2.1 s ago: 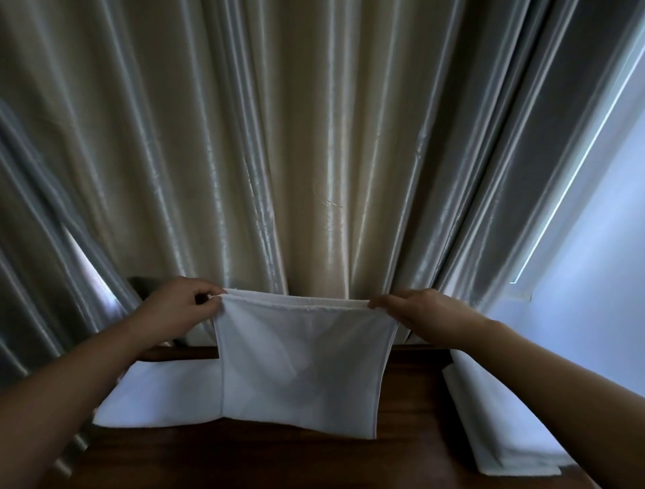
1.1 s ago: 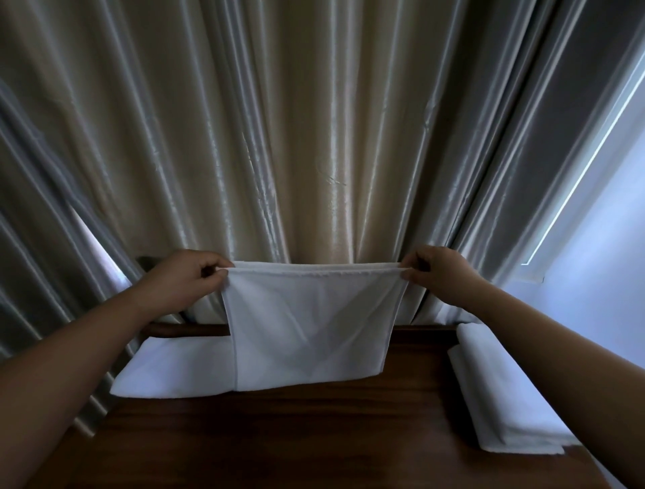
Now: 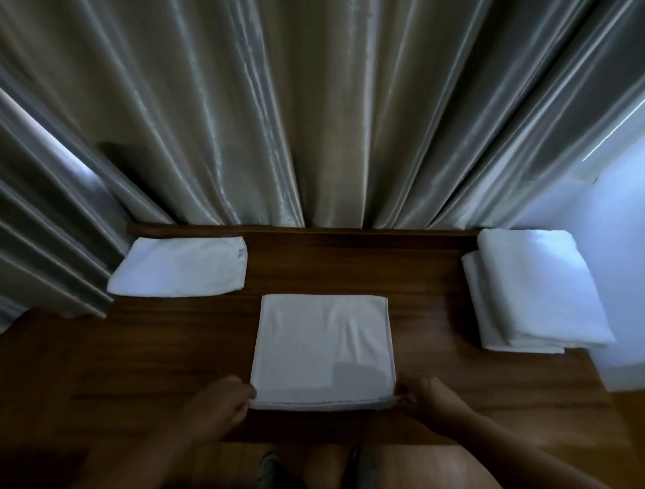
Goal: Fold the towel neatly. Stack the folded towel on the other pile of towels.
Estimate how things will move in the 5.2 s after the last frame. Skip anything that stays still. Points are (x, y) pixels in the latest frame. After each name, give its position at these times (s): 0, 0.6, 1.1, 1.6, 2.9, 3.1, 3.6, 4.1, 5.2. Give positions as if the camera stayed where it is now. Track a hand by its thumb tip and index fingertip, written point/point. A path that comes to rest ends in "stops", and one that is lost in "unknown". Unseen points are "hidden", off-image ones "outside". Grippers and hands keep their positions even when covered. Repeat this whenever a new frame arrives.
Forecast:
small white towel: (324, 350) (323, 326) (324, 323) (325, 318) (328, 319) (329, 321) (225, 281) (174, 261) (179, 269)
small white towel: (181, 267) (181, 267) (181, 267) (181, 267) (181, 267) (181, 267) (181, 267) hidden (185, 307)
left hand: (250, 404)/(260, 398) (263, 295)/(267, 292) (268, 285)/(271, 285) (273, 280)/(272, 277) (278, 316)/(259, 317) (283, 304)/(262, 315) (162, 263)/(163, 261) (122, 254)/(117, 251) (140, 263)/(131, 272)
right hand: (399, 402)/(398, 400) (387, 300)/(385, 303) (383, 291)/(381, 294) (381, 286)/(387, 284) (367, 312)/(387, 311) (370, 310)/(380, 317) (284, 263)/(288, 267) (227, 246)/(232, 244) (216, 255)/(231, 267)

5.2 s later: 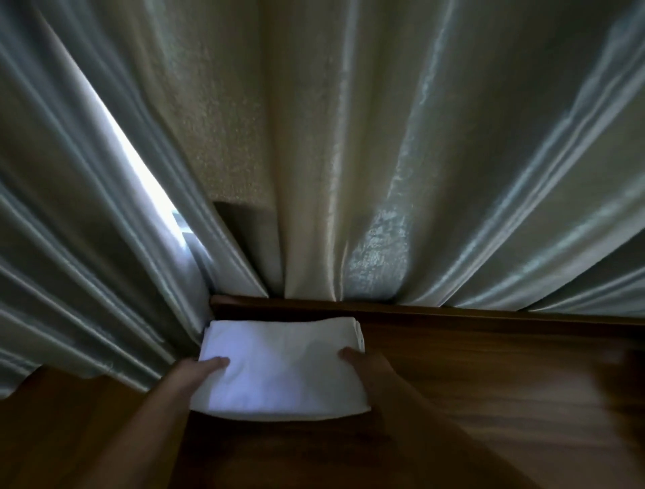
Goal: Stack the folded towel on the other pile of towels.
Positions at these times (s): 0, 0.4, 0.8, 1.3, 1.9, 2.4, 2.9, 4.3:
small white towel: (282, 367) (385, 420) outside outside outside outside outside outside
small white towel: (282, 416) (364, 477) hidden hidden hidden hidden hidden hidden
left hand: (233, 359)/(212, 365) (322, 392)/(304, 371) outside outside outside outside outside outside
right hand: (337, 351)/(350, 364) (465, 424)/(459, 398) unknown

